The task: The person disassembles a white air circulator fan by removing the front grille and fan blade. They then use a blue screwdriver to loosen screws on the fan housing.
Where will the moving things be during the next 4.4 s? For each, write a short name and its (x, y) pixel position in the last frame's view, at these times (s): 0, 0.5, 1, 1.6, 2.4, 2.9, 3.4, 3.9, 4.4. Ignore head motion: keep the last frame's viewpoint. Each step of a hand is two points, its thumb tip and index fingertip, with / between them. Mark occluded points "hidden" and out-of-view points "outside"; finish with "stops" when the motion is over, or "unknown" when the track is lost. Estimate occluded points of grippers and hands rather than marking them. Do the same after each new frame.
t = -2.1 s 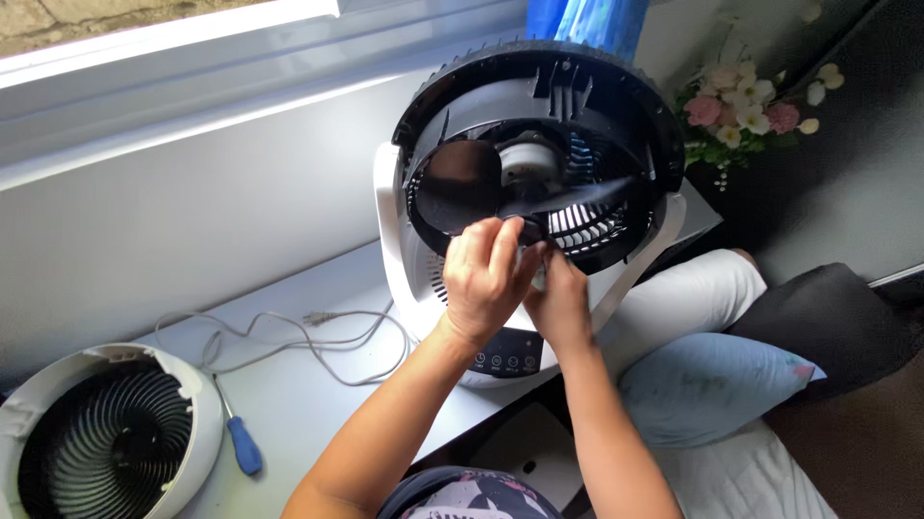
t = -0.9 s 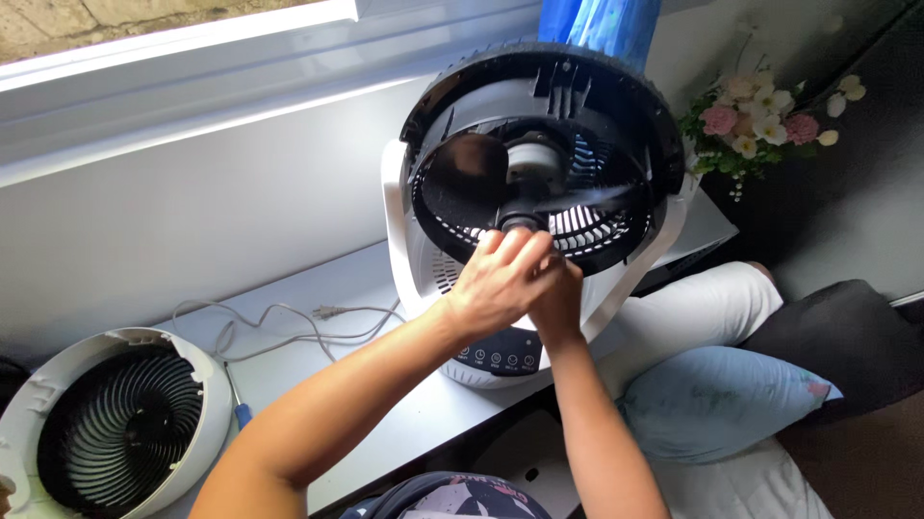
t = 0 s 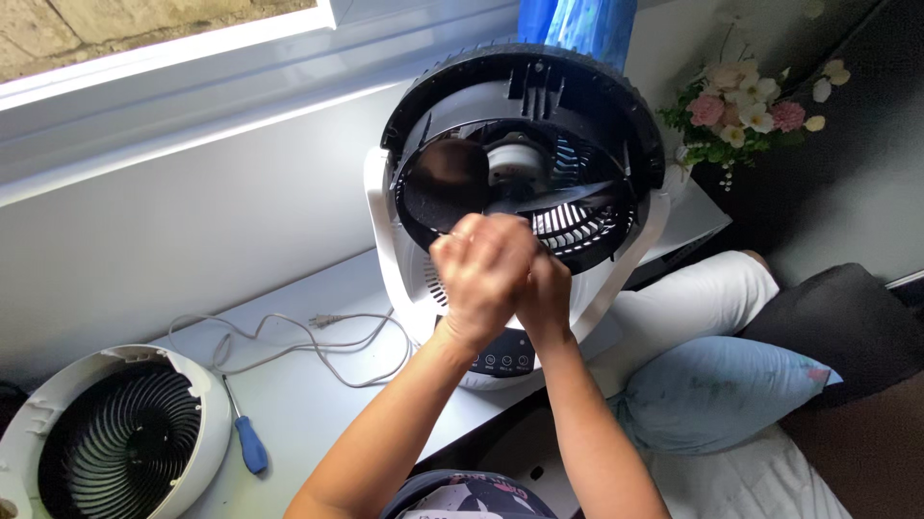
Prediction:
left hand: (527, 262)/(527, 238) (516, 268)/(512, 233) (528, 240)/(496, 214) (520, 254)/(528, 224) (532, 249)/(488, 209) (533, 243)/(528, 221) (511, 257)/(516, 229) (514, 243)/(505, 218) (522, 247)/(510, 221)

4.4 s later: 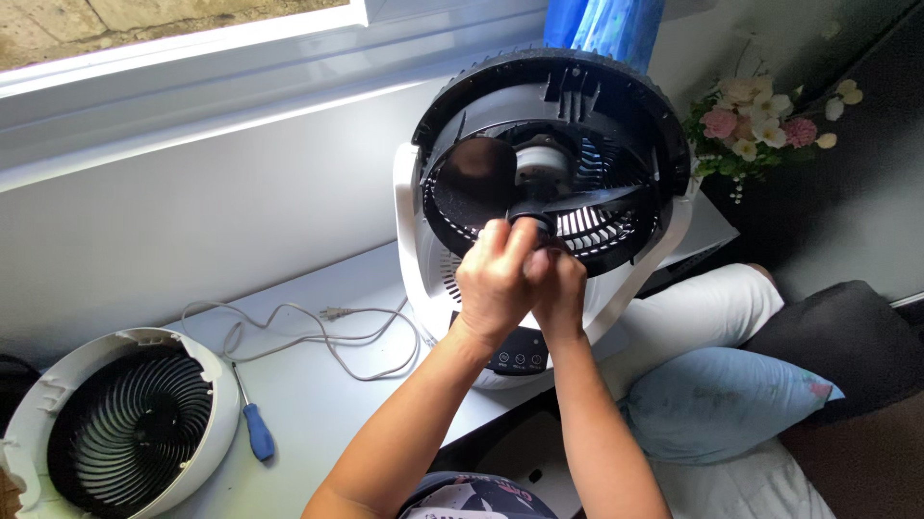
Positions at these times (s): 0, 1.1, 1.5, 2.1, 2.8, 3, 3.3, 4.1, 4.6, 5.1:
small black blade retaining knob: (534, 229) (534, 236) (519, 262) (480, 262) (377, 329) (315, 377) (321, 382) (313, 396) stops
black three-blade fan propeller: (534, 205) (536, 209) (534, 216) (536, 222) (530, 225) (530, 225) (530, 225) (530, 225) (569, 226) (567, 230)
left hand: (544, 251)/(534, 225) (554, 246)/(520, 229) (521, 272)/(513, 243) (476, 275)/(473, 246) (382, 345)/(352, 313) (314, 383)/(296, 380) (318, 393)/(306, 386) (429, 299)/(425, 273) (548, 260)/(535, 214) (556, 250)/(546, 216)
right hand: (523, 251)/(533, 259) (530, 252)/(533, 272) (532, 248)/(539, 256) (536, 247)/(539, 252) (392, 331)/(382, 317) (346, 379)/(339, 367) (323, 402)/(319, 392) (533, 310)/(543, 302) (573, 248)/(593, 215) (559, 257)/(590, 208)

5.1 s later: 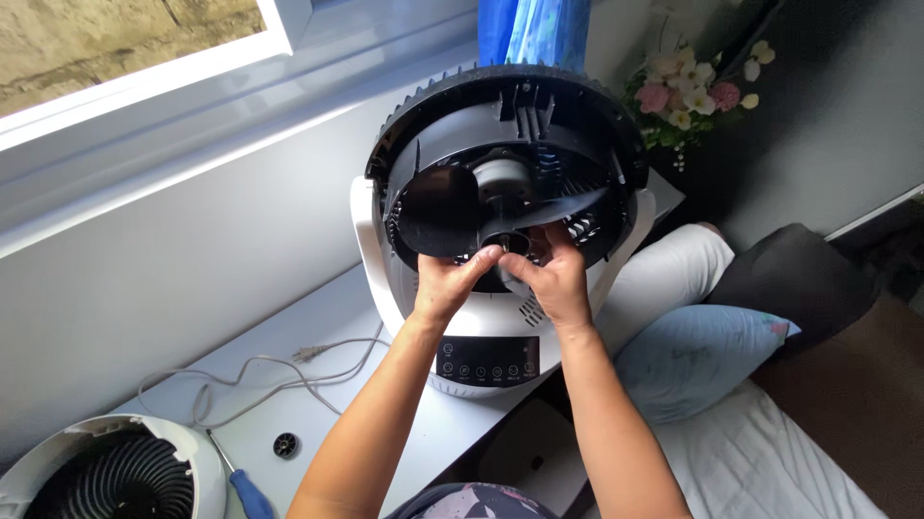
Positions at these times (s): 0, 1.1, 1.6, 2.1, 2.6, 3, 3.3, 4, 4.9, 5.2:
black three-blade fan propeller: (504, 231) (506, 296) (365, 369) (314, 410) (298, 412) (297, 424) (269, 421) (257, 428) stops
left hand: (497, 251)/(483, 219) (491, 332)/(457, 272) (332, 396)/(319, 352) (281, 426)/(298, 412) (240, 471)/(241, 458) (262, 478)/(267, 447) (264, 473)/(265, 445) (286, 459)/(276, 438) (401, 296)/(358, 260) (401, 298)/(356, 259)
right hand: (501, 258)/(522, 206) (514, 327)/(527, 273) (383, 407)/(393, 328) (331, 430)/(330, 378) (315, 436)/(306, 405) (309, 442)/(309, 403) (299, 440)/(294, 407) (294, 410)/(300, 411) (500, 326)/(503, 317) (495, 327)/(498, 320)

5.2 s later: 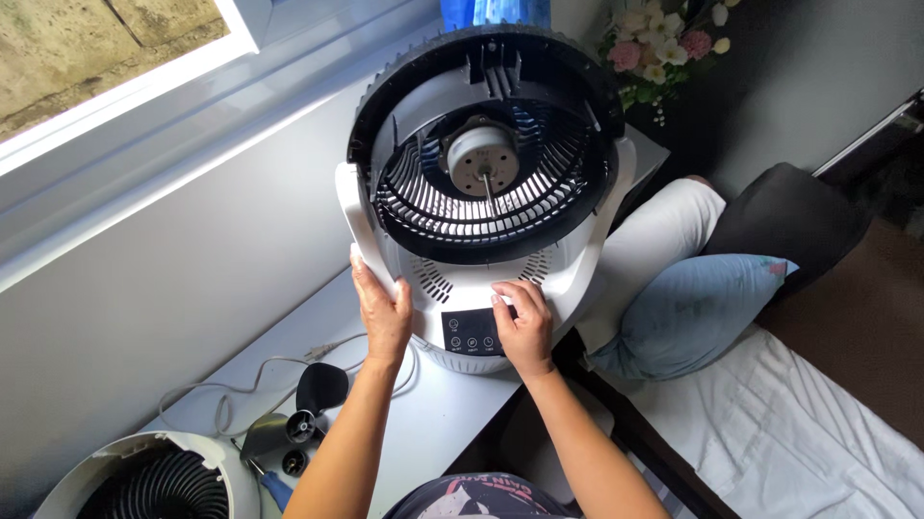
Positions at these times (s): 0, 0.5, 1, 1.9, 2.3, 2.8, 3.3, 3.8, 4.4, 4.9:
blue-handled screwdriver: (271, 484) (271, 484) (271, 484) (271, 484) (271, 484) (271, 484) (273, 468) (260, 434) (387, 306) (376, 299)
left hand: (401, 283)/(353, 250) (397, 276)/(353, 241) (374, 214)/(321, 154) (373, 220)/(334, 157) (312, 248)/(295, 220) (276, 432)/(275, 424) (295, 477)/(286, 464) (287, 463)/(265, 448) (318, 204)/(312, 169) (362, 119)/(362, 88)
right hand: (495, 296)/(497, 289) (526, 280)/(536, 265) (529, 253)/(549, 222) (513, 260)/(540, 222) (487, 275)/(509, 252) (336, 433)/(328, 427) (319, 476)/(314, 473) (295, 449)/(287, 465) (389, 329)/(380, 321) (381, 325)/(367, 319)

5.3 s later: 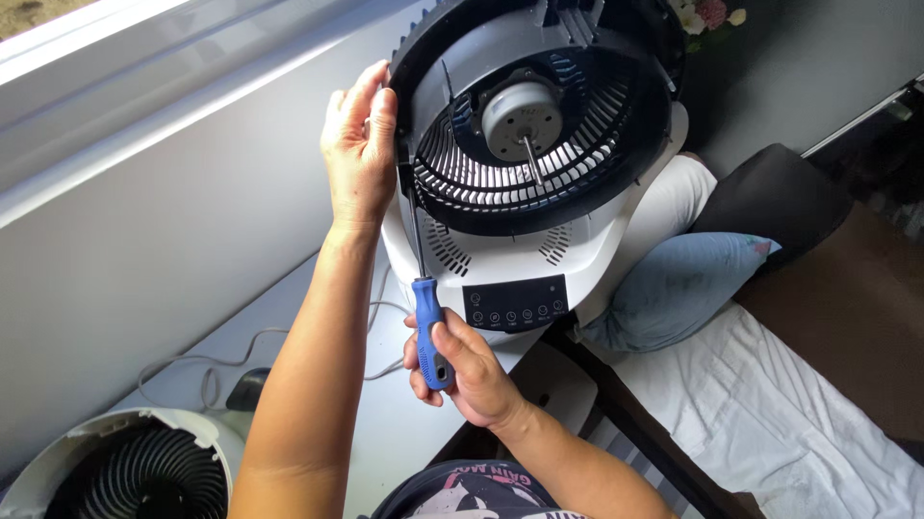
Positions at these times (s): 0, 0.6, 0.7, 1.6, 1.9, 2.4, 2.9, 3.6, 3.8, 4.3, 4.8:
blue-handled screwdriver: (427, 303) (321, 327) (292, 307) (341, 273) (347, 277) (342, 289) (315, 291) (358, 294) (349, 296) (349, 287) (330, 287)
left hand: (387, 97)/(384, 71) (384, 113)/(384, 91) (389, 117)/(388, 92) (388, 124)/(386, 99) stops
right hand: (440, 323)/(408, 324) (430, 297)/(394, 296) (427, 288)/(389, 291) (450, 289)/(402, 291) (452, 288)/(402, 292) (453, 288)/(406, 288) (416, 297)/(408, 288) (463, 303)/(429, 299) (461, 301)/(422, 293) (458, 287)/(419, 277) (410, 311)/(432, 259)

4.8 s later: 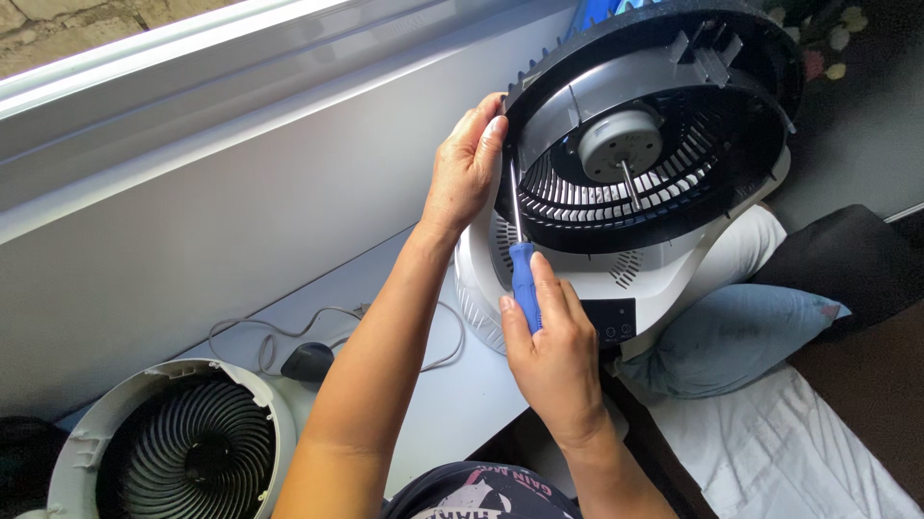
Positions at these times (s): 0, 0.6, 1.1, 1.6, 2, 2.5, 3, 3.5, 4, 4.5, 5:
blue-handled screwdriver: (523, 264) (521, 262) (510, 268) (517, 269) (513, 274) (515, 273) (516, 273) (513, 282) (510, 278) (510, 275) (518, 271)
left hand: (502, 120)/(505, 93) (533, 262)/(527, 272) (520, 270)/(528, 241) (517, 276)/(521, 242) (516, 280)/(522, 241) (509, 270)/(513, 240) (505, 261)/(512, 234) (499, 269)/(507, 246) (502, 264)/(509, 246) stops
right hand: (507, 301)/(536, 253) (515, 344)/(558, 270) (500, 363)/(530, 314) (501, 358)/(546, 312) (491, 360)/(529, 320) (485, 355)/(509, 304) (494, 347)/(543, 286) (514, 339)/(524, 283) (538, 328)/(508, 287) (543, 324)/(510, 287) (493, 359)/(531, 313)

